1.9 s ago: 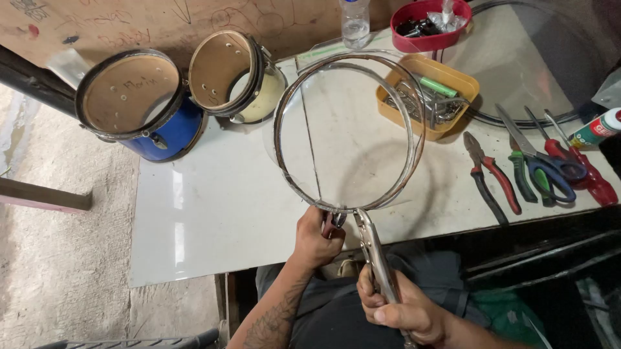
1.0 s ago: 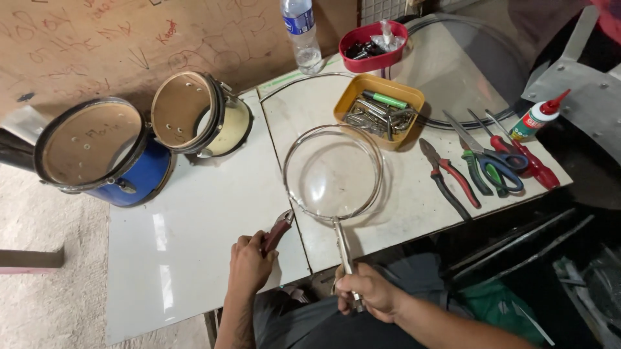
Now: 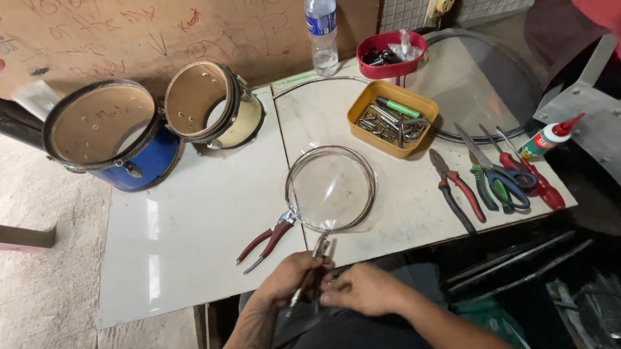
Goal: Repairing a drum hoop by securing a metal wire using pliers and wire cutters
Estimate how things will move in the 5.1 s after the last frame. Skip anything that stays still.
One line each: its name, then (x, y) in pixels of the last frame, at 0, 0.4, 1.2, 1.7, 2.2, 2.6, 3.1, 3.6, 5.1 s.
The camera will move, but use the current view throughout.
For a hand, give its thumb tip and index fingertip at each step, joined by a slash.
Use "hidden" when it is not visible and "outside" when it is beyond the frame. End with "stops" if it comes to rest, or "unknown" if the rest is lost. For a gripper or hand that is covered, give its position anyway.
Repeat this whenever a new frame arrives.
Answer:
metal drum hoop with clear plastic film: (331, 189) (330, 189) (324, 213) (322, 218) (341, 206) (341, 206) (324, 164) (341, 172) (346, 185)
silver locking pliers: (312, 271) (228, 221) stops
left hand: (322, 259)/(331, 265) (244, 226)/(230, 220) (303, 187)/(294, 175) (299, 191)/(287, 177) (283, 219)/(276, 223) (328, 250)/(326, 249) (308, 226)/(306, 222) (327, 230)/(324, 228) (340, 234)/(330, 232)
right hand: (323, 301)/(328, 302) (363, 177)/(384, 162) (353, 189)/(355, 168) (351, 193)/(355, 173) (371, 181)/(381, 172) (373, 196)/(385, 180) (374, 244)/(361, 208) (359, 235)/(367, 219) (353, 237)/(360, 233)

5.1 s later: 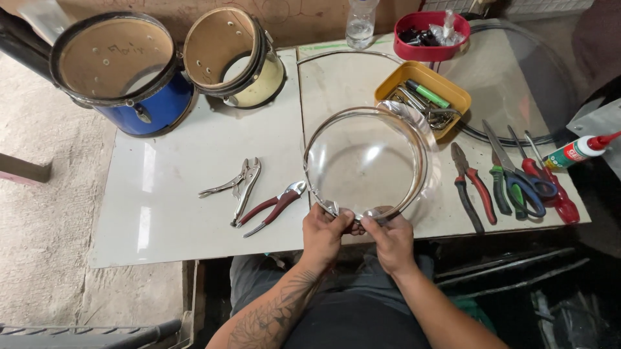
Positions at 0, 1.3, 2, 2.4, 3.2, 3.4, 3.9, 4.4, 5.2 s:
metal drum hoop with clear plastic film: (366, 164) (366, 166) (368, 182) (368, 182) (365, 179) (361, 176) stops
silver locking pliers: (241, 184) (241, 184) (241, 184) (241, 186) (215, 203) (284, 241) (327, 250) stops
left hand: (352, 212)/(341, 208) (346, 215)/(336, 211) (262, 209)/(233, 176) (243, 224)/(225, 183) (222, 233)/(215, 205) (293, 277)/(301, 251) (330, 276)/(333, 270) (329, 279)/(333, 271) (327, 271)/(321, 266)
right hand: (364, 217)/(371, 215) (362, 218)/(360, 224) (368, 220)/(369, 225) (367, 220)/(367, 228) (361, 212)/(365, 220) (356, 208)/(353, 218) (354, 205)/(352, 216) (355, 208)/(354, 218) (352, 217)/(351, 218)

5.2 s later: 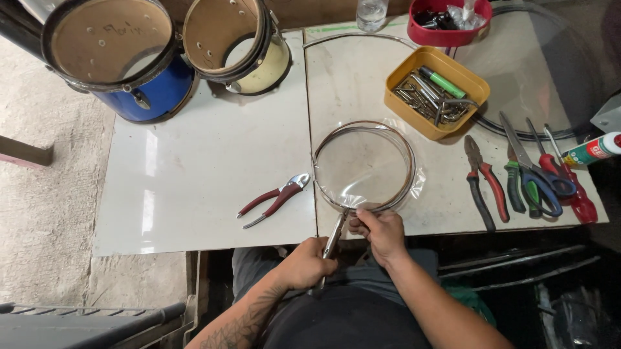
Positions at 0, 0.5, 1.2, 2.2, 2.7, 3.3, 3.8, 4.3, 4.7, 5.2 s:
silver locking pliers: (331, 246) (333, 249) (338, 250) (336, 254) (337, 254) (312, 252) (338, 251) stops
left hand: (332, 267)/(326, 262) (334, 271)/(333, 267) (339, 273)/(340, 266) (339, 271)/(340, 268) (341, 270)/(337, 271) (318, 286)/(326, 260) (339, 282)/(346, 265) (345, 280)/(352, 257) (339, 277)/(344, 271) (344, 270)/(343, 258)
right hand: (358, 211)/(358, 211) (360, 206)/(355, 217) (360, 206)/(356, 218) (360, 206)/(356, 219) (360, 206)/(355, 221) (360, 201)/(357, 210) (360, 202)/(357, 214) (359, 203)/(355, 216) (357, 205)/(353, 219) (356, 205)/(351, 221)

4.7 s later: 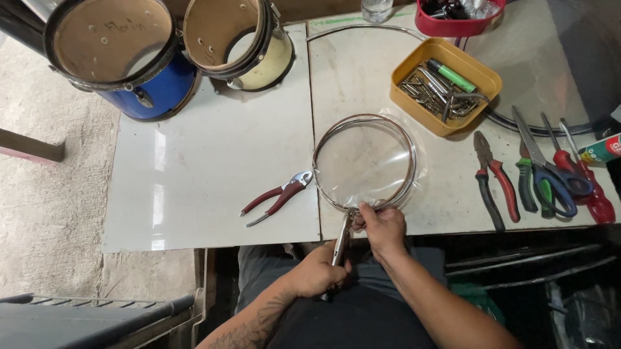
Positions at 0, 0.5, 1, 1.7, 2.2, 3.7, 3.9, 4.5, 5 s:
metal drum hoop with clear plastic film: (365, 163) (366, 163) (387, 139) (380, 140) (377, 143) (369, 114) (382, 128) (361, 153) (365, 157)
silver locking pliers: (340, 250) (338, 249) (346, 246) (341, 249) (341, 249) (349, 228) (351, 239) (344, 252) (337, 247)
left hand: (341, 277)/(347, 271) (346, 269)/(345, 258) (344, 275)/(352, 238) (336, 280)/(351, 235) (333, 280)/(343, 257) (356, 240)/(351, 232) (357, 252)/(353, 245) (357, 261)/(357, 263) (355, 245)/(352, 252)
right hand: (361, 203)/(356, 218) (360, 203)/(354, 220) (370, 207)/(370, 200) (370, 209)/(368, 205) (368, 212)/(366, 207) (346, 282)/(354, 211) (373, 215)/(376, 192) (355, 202)/(358, 211) (360, 196)/(362, 209)

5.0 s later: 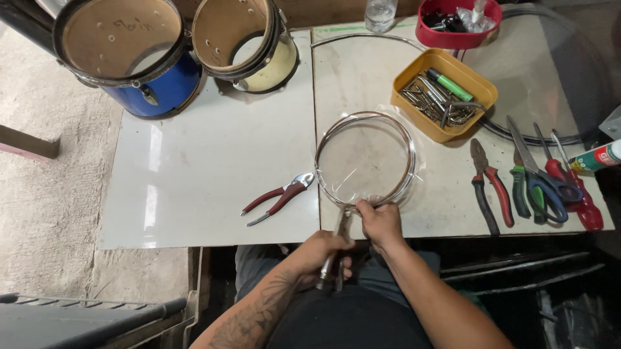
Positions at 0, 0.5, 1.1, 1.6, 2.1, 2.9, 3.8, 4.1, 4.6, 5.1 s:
metal drum hoop with clear plastic film: (365, 160) (366, 160) (366, 160) (366, 160) (366, 160) (385, 134) (409, 105) (393, 107) (379, 101) (369, 106)
silver locking pliers: (336, 247) (328, 238) (339, 243) (338, 243) (336, 243) (351, 236) (389, 219) (384, 224) (378, 232) (372, 237)
maroon-handled wire cutters: (279, 198) (279, 198) (279, 198) (279, 198) (279, 198) (279, 198) (285, 196) (284, 191) (318, 203) (322, 200)
left hand: (354, 245)/(351, 252) (329, 274)/(337, 244) (342, 271)/(348, 255) (338, 270)/(347, 252) (343, 265)/(347, 253) (354, 259)/(353, 237) (285, 225)/(264, 195) (277, 218)/(267, 206) (308, 226)/(323, 208) (310, 218)/(329, 204)
right hand: (359, 198)/(361, 211) (360, 197)/(364, 212) (360, 197)/(366, 214) (359, 197)/(366, 214) (357, 199)/(365, 215) (334, 253)/(338, 221) (373, 216)/(370, 222) (367, 223)/(365, 229) (356, 230)/(356, 239) (351, 235)/(352, 242)

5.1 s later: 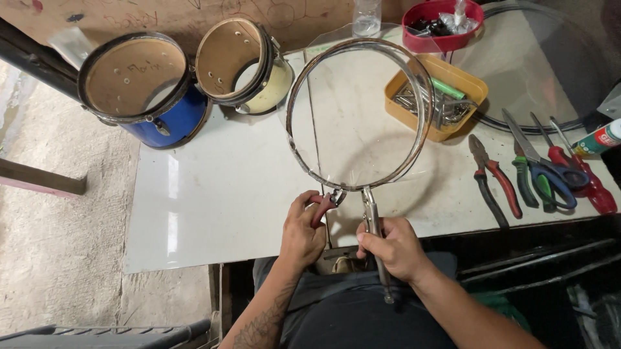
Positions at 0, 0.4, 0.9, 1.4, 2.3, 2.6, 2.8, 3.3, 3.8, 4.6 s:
metal drum hoop with clear plastic film: (359, 113) (353, 118) (353, 118) (355, 117) (354, 118) (354, 117) (353, 119) (353, 119) (351, 120) (342, 129)
silver locking pliers: (376, 238) (374, 241) (373, 243) (369, 241) (363, 239) (363, 239) (362, 240) (360, 239) (361, 239) (356, 242)
maroon-handled wire cutters: (325, 207) (324, 210) (325, 211) (325, 213) (330, 210) (329, 210) (333, 211) (338, 211) (340, 210) (334, 222)
left hand: (316, 225)/(333, 210) (322, 219)/(323, 225) (320, 221)/(331, 214) (324, 225)/(334, 222) (326, 222)/(337, 219) (327, 220)/(338, 211) (330, 224)/(341, 211) (339, 224)/(345, 212) (343, 226)/(348, 222) (341, 249)/(349, 225)
right hand: (355, 238)/(356, 244) (353, 239)/(354, 248) (351, 240)/(354, 248) (349, 240)/(350, 247) (343, 237)/(345, 247) (344, 236)/(347, 243) (343, 237)/(345, 243) stops

